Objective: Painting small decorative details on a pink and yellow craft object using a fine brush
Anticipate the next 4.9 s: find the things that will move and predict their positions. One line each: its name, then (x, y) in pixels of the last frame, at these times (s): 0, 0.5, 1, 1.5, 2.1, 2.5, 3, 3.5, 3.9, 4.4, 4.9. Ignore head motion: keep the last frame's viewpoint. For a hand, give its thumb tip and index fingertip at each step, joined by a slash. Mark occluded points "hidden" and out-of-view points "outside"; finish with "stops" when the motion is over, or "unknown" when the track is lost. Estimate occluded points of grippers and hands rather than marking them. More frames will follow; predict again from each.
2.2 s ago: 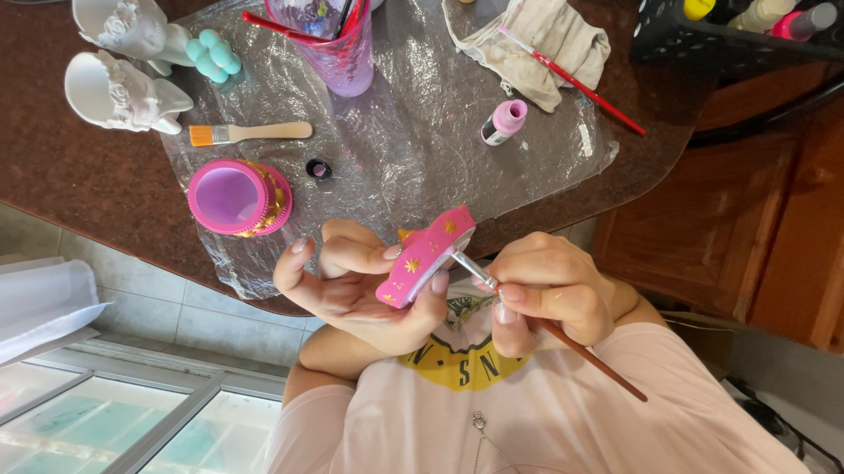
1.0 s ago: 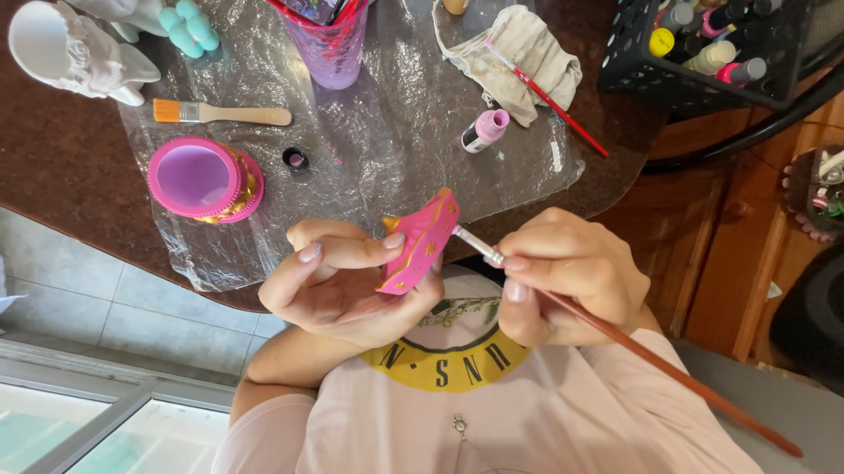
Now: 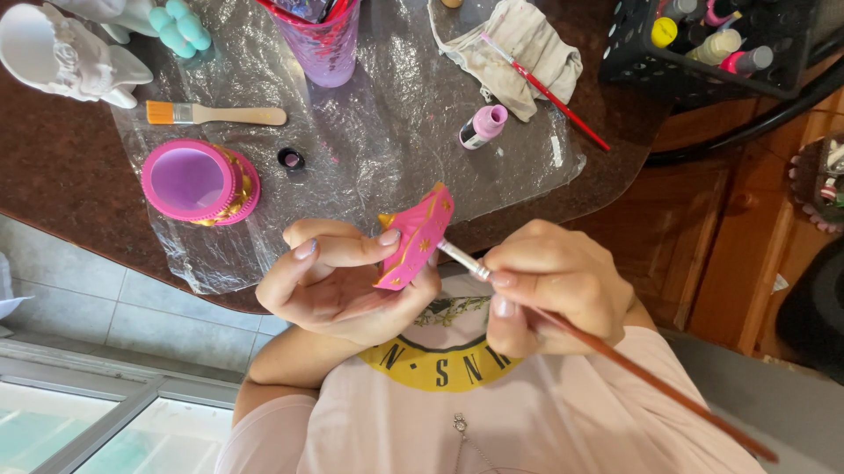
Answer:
pink lid with gold trim: (415, 236) (411, 237) (418, 236) (416, 235) (418, 235) (414, 231) (438, 287) (455, 342) (453, 316) (435, 276) (434, 261)
long brown-handled paintbrush: (580, 336) (593, 316) (563, 347) (584, 336) (595, 299) (583, 249) (528, 236) (516, 303) (521, 294) (502, 288) (497, 271)
left hand: (416, 250)/(311, 256) (415, 248)/(303, 210) (431, 255)/(316, 212) (424, 245)/(314, 207) (422, 246)/(316, 209) (415, 247)/(322, 184) (439, 331)/(344, 274) (420, 395)/(415, 426) (405, 383)/(414, 409) (421, 339)/(421, 354) (431, 305)/(402, 299)
right hand: (497, 295)/(509, 280) (512, 285)/(524, 264) (477, 307)/(483, 294) (510, 303)/(518, 282) (518, 265)/(526, 247) (557, 242)/(570, 229) (459, 303)/(503, 212) (489, 302)/(482, 302) (492, 306)/(503, 283) (492, 294)/(483, 278) (465, 284)/(477, 250)

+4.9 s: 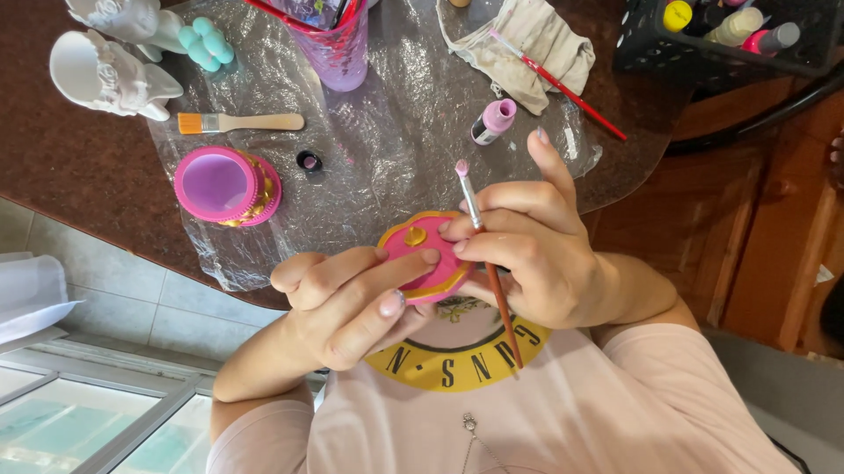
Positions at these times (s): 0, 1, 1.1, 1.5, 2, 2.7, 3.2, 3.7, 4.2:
pink lid with gold trim: (426, 255) (431, 229) (433, 228) (430, 223) (434, 219) (432, 226) stops
long brown-handled paintbrush: (489, 265) (687, 167) (649, 156) (588, 187) (621, 188) (515, 304) (516, 303) (524, 300) (569, 306)
left hand: (426, 300)/(392, 292) (430, 237)/(369, 147) (429, 235)/(377, 156) (426, 227)/(371, 169) (434, 226)/(373, 168) (445, 235)/(360, 179) (440, 238)/(360, 182) (442, 239)/(362, 184) (448, 238)/(371, 176)
right hand: (457, 277)/(469, 245) (628, 155)/(615, 139) (582, 136)/(579, 135) (542, 158)/(533, 156) (565, 157)/(561, 154) (491, 298)/(503, 293) (492, 300)/(506, 292) (503, 298)/(515, 292) (550, 297)/(567, 293)

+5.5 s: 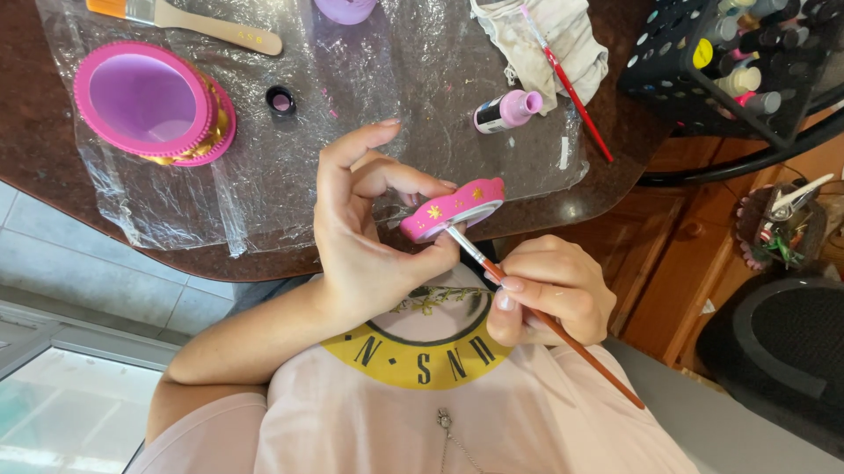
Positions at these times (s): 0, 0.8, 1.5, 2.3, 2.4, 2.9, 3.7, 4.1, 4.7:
pink lid with gold trim: (452, 209) (451, 209) (452, 210) (450, 213) (450, 213) (446, 208) (435, 210) (434, 209) (435, 201)
long brown-handled paintbrush: (538, 312) (543, 316) (542, 312) (550, 305) (553, 304) (600, 293) (633, 63) (603, 102) (533, 307)
left hand: (451, 226)/(394, 133) (454, 226)/(390, 137) (454, 229)/(393, 142) (454, 225)/(393, 146) (456, 225)/(393, 144) (448, 219)/(390, 123) (434, 215)/(394, 136) (434, 214)/(392, 136) (436, 219)/(350, 130)
right hand: (506, 292)/(515, 285) (516, 299)/(525, 293) (509, 292)/(517, 285) (519, 284)/(531, 279) (522, 285)/(533, 276) (576, 277)/(582, 276) (592, 92)/(590, 97) (571, 114)/(576, 119) (520, 305)/(526, 299)

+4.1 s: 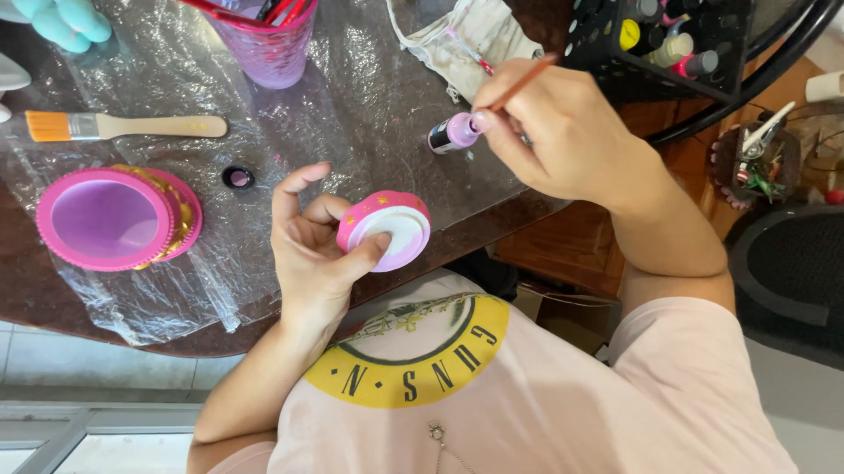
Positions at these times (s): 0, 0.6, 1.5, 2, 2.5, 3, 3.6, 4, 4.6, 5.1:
pink lid with gold trim: (384, 230) (367, 230) (374, 242) (379, 242) (379, 242) (379, 244) (373, 241) stops
long brown-handled paintbrush: (508, 95) (484, 310) (485, 314) (485, 318) (489, 312) (504, 303) (540, 325) (513, 365) (497, 372) (526, 353)
left hand: (385, 235)/(324, 171) (375, 245)/(263, 185) (376, 254)/(271, 200) (380, 257)/(277, 201) (381, 255)/(278, 203) (393, 254)/(280, 203) (375, 252)/(284, 238) (389, 260)/(292, 258) (392, 270)/(290, 261) (381, 256)/(290, 259)
right hand: (480, 113)/(488, 116) (471, 312)/(478, 303) (473, 315)/(477, 305) (472, 317)/(476, 308) (477, 310)/(481, 303) (496, 304)/(497, 293) (505, 320)/(514, 313) (464, 349)/(472, 331) (452, 368)/(461, 337) (474, 331)/(482, 322)

